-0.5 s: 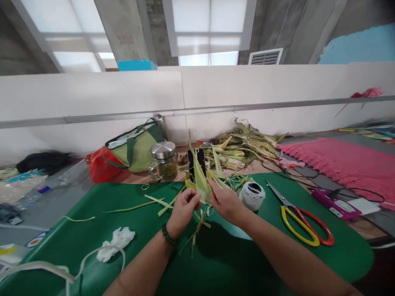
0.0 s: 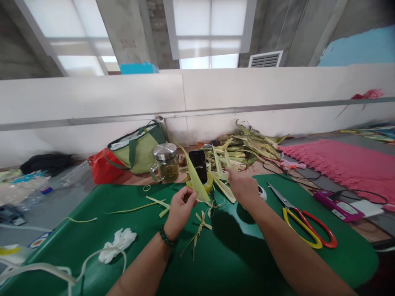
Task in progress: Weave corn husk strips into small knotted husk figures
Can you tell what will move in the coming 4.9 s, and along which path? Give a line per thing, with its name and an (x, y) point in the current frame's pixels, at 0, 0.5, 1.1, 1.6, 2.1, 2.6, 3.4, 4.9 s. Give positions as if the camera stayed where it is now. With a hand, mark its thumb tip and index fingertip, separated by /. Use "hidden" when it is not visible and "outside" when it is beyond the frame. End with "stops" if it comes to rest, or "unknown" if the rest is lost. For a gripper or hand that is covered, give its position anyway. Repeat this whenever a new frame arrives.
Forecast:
wide pale green corn husk leaf: (196, 181) (200, 181) (200, 181) (198, 182) (192, 185) (187, 193) (187, 193) (201, 178)
short pointed corn husk offcut: (227, 159) (217, 161) stops
left hand: (199, 192)/(194, 199) (204, 194)/(198, 201) (205, 196)/(203, 199) (207, 199)/(206, 200) (207, 202)/(206, 205) (211, 203)/(205, 211) (208, 205)/(202, 213) (235, 189)/(231, 190)
right hand: (230, 175)/(228, 171) (204, 196)/(214, 204) (208, 196)/(213, 201) (207, 204)/(207, 202) (207, 204)/(207, 207) (206, 203)/(208, 207) (205, 206)/(207, 209) (331, 237)/(332, 250)

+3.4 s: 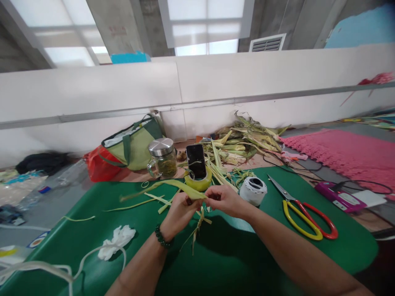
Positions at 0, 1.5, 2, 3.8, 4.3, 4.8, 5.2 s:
wide pale green corn husk leaf: (185, 189) (198, 175) hidden hidden hidden hidden hidden
narrow tapered corn husk strip: hidden (352, 200) (246, 229) (229, 222) stops
left hand: (206, 201)/(201, 209) (234, 185)/(230, 186) (232, 246)/(251, 244) (233, 252)/(238, 256) (234, 255)/(239, 256) (230, 249)/(233, 257) (231, 250)/(236, 250)
right hand: (204, 201)/(206, 204) (334, 231)/(334, 243) (254, 273)/(264, 290) unknown

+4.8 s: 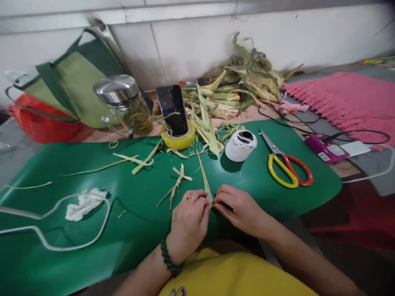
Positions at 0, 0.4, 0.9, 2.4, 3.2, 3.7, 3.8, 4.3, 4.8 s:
narrow tapered corn husk strip: (205, 179) (205, 179) (204, 180) (202, 181) (196, 180) (200, 179) (201, 179) (206, 176) (206, 178)
right hand: (216, 203)/(215, 209) (215, 203)/(216, 207) (216, 205)/(215, 208) (216, 204)/(218, 209) (213, 199)/(213, 201) (215, 204)/(214, 207) stops

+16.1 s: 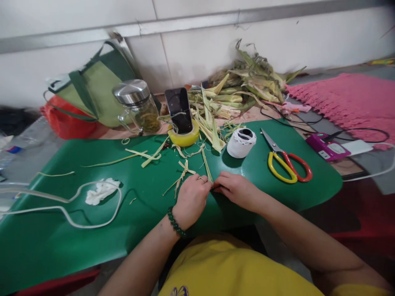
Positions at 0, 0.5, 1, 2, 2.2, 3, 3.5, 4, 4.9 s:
narrow tapered corn husk strip: (207, 166) (206, 165) (209, 170) (197, 172) (198, 171) (208, 170) (204, 167) (202, 171) (184, 168)
left hand: (206, 186)/(208, 192) (208, 186)/(209, 189) (205, 189)/(206, 193) (205, 196)/(201, 196) (206, 196)/(200, 195) (209, 191)/(205, 199) (213, 193)/(208, 195) (213, 193)/(205, 196) (200, 191)/(192, 193)
right hand: (216, 188)/(215, 190) (214, 184)/(215, 187) (215, 184)/(214, 186) (213, 193)/(212, 198) (209, 196)/(209, 200) (212, 185)/(213, 192) (208, 193)/(212, 195) (207, 195)/(208, 200) (287, 156)/(281, 156)

